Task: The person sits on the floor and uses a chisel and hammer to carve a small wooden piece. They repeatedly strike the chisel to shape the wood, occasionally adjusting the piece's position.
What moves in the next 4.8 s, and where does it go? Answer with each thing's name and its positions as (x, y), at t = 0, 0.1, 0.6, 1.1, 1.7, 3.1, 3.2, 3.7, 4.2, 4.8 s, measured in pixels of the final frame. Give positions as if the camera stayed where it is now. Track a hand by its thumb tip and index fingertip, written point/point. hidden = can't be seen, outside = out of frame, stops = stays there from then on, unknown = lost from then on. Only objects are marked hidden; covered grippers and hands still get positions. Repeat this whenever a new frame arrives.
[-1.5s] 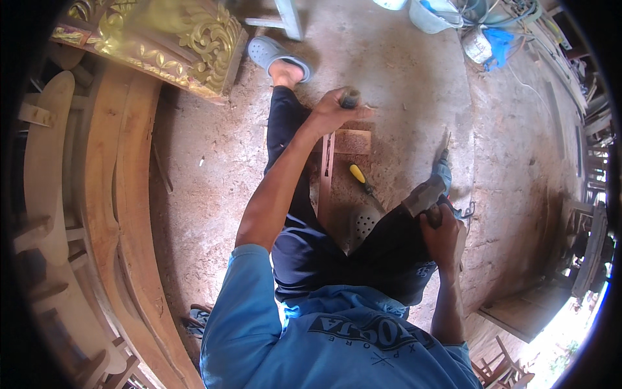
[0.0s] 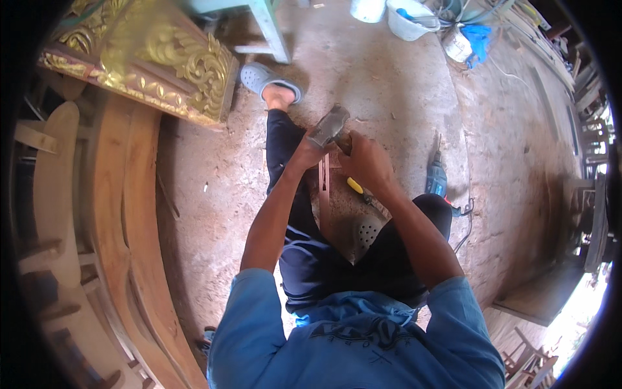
steel club hammer with wooden handle: (332, 129) (338, 130) (425, 172) (426, 153) (382, 146) (345, 153) (340, 167) (439, 203) (445, 209) (446, 210)
wide chisel with dark olive handle: hidden hidden (324, 111) (327, 145) (326, 160) hidden hidden (320, 112) (383, 116) (393, 173)
left hand: (337, 141)/(336, 121) (338, 146)/(337, 128) (344, 122)/(334, 126) (347, 148)/(336, 152) (346, 165)/(337, 164) (338, 175)/(336, 155) (340, 176)/(338, 159) (334, 107)/(329, 122) (382, 119)/(378, 126) (365, 189)/(350, 191)
right hand: (345, 156)/(352, 145) (352, 160)/(359, 151) (411, 200)/(413, 194) (406, 193)/(408, 176) (365, 189)/(372, 157) (345, 190)/(356, 165) (344, 191)/(354, 172) (432, 228)/(439, 219) (434, 226)/(436, 227) (434, 227)/(436, 225)

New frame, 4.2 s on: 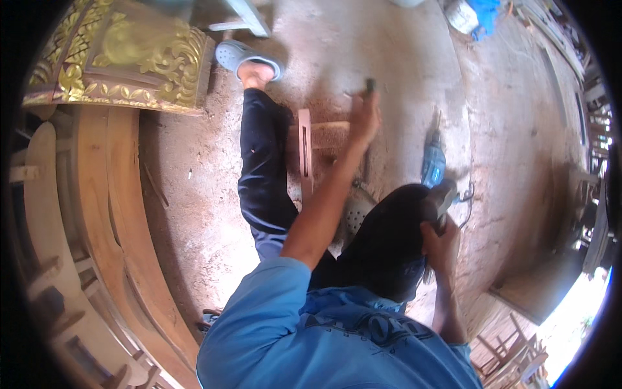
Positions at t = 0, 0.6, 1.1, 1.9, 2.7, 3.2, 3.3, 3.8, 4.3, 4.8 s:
steel club hammer with wooden handle: (439, 204) (439, 206) (440, 206) outside (408, 103) outside (361, 21) (423, 81) (456, 208) (434, 153)
wide chisel with dark olive handle: (370, 93) (386, 155) stops
chisel with yellow and black handle: (359, 183) (346, 171) (263, 91) (291, 76) (275, 156) (288, 74) (287, 76) (284, 137) (309, 69) (289, 68)
left hand: (370, 95)/(367, 103) (355, 169)/(339, 171) (303, 79)/(294, 79) (320, 75)/(312, 76) (327, 152)/(313, 152) (323, 75)/(317, 80) (324, 77)/(317, 82) (327, 129)/(317, 134) (329, 69)/(322, 77) (321, 63)/(312, 69)
right hand: (425, 224)/(427, 223) (424, 225)/(428, 221) (426, 224)/(430, 222) (413, 4)/(410, 9) (397, 126)/(406, 125) outside outside/(333, 3) (405, 120)/(413, 124) (430, 225)/(435, 222) (414, 177)/(420, 180)

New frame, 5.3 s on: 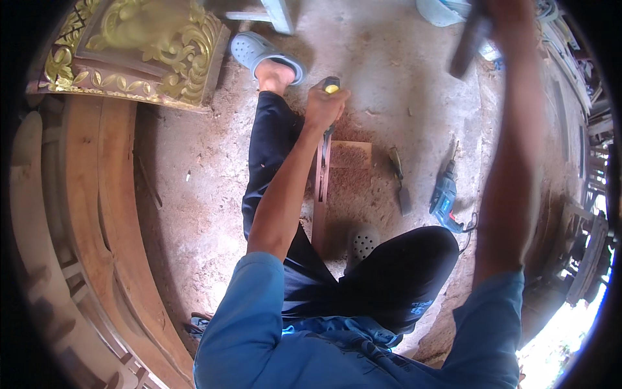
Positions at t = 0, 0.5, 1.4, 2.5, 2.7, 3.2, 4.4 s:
steel club hammer with wooden handle: (469, 44) (428, 55) (446, 263) (443, 259) (439, 261) (446, 255) (413, 120)
chisel with yellow and black handle: (330, 99) (330, 106) (326, 155) (320, 172) (310, 139) (330, 122) (331, 112)
left hand: (347, 92)/(341, 95) (347, 105)/(340, 113) (349, 159)/(336, 161) (343, 136)/(330, 147) (320, 109)/(314, 118) (342, 98)/(338, 107) (348, 117)/(340, 119)
right hand: outside (403, 4)/(406, 14) (427, 280)/(431, 277) (423, 273)/(425, 273) (423, 275)/(426, 274) (426, 271)/(427, 272) (416, 151)/(417, 145)

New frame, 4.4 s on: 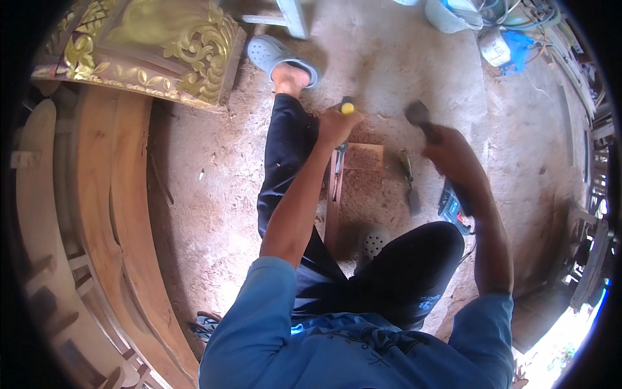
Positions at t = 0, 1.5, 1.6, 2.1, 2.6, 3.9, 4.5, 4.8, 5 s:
steel club hammer with wooden handle: (424, 123) (440, 239) (441, 239) (448, 241) (450, 242) (364, 327) (344, 256) (403, 291) (435, 274)
chisel with yellow and black handle: (346, 115) (336, 180) (339, 186) (333, 128) (305, 142) (336, 240) (335, 233) (340, 200) (344, 135)
left hand: (362, 119)/(354, 122) (337, 188)/(328, 182) (342, 191)/(332, 183) (344, 101)/(337, 98) (317, 118)/(310, 125) (355, 234)/(346, 233) (352, 237)/(344, 231) (361, 192)/(352, 194) (364, 127)/(354, 137)
right hand: (427, 151)/(428, 146) (429, 256)/(436, 252) (430, 256)/(437, 253) (434, 257)/(438, 254) (436, 258)/(440, 255) (356, 313)/(353, 302) (361, 263)/(363, 251) (413, 301)/(418, 286) (428, 291)/(435, 276)

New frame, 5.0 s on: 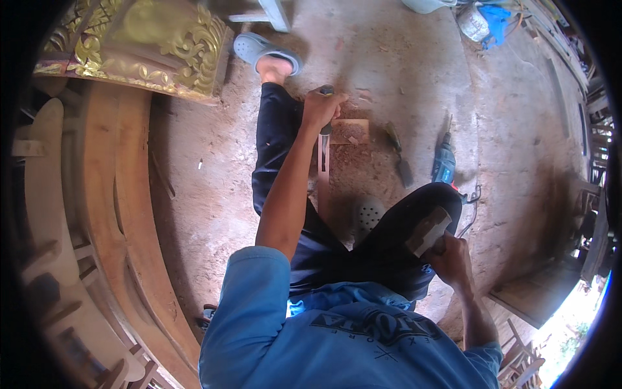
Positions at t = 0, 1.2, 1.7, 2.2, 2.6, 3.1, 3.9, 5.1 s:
steel club hammer with wooden handle: (430, 233) (408, 219) (411, 227) (411, 227) (405, 231) (310, 326) (308, 296) (433, 233)
chisel with yellow and black handle: (327, 109) (324, 199) (325, 207) (319, 209) (324, 199) (323, 199) (324, 199) (328, 139)
left hand: (345, 99)/(336, 109) (330, 195)/(328, 195) (327, 211)/(326, 197) (321, 214)/(323, 203) (328, 197)/(331, 194) (328, 195)/(330, 200) (327, 188)/(330, 194) (315, 135)/(324, 131)
right hand: (425, 251)/(430, 236) (413, 235)/(420, 224) (419, 243)/(427, 234) (418, 244)/(427, 233) (414, 246)/(421, 234) (329, 312)/(324, 307) (336, 281)/(325, 274) (430, 243)/(434, 228)

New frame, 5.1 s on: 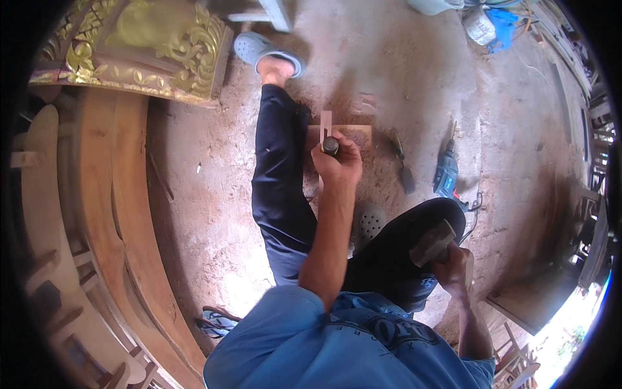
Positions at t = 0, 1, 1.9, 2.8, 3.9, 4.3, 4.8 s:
steel club hammer with wooden handle: (433, 245) (423, 235) (419, 233) (423, 235) (426, 192) (406, 183) (348, 169)
chisel with yellow and black handle: (329, 147) (328, 216) (322, 190) (277, 121) (321, 133) (317, 161) (325, 177)
left hand: (316, 143)/(325, 139) (336, 231)/(332, 217) (329, 198)/(319, 182) (305, 117)/(288, 109) (346, 131)/(337, 130) (344, 165)/(332, 164) (346, 180)/(341, 172)
right hand: (431, 255)/(436, 240) (428, 246)/(433, 238) (425, 245)/(432, 235) (427, 247)/(434, 237) (418, 221)/(423, 207) (387, 227)/(395, 186) (359, 203)/(368, 180)

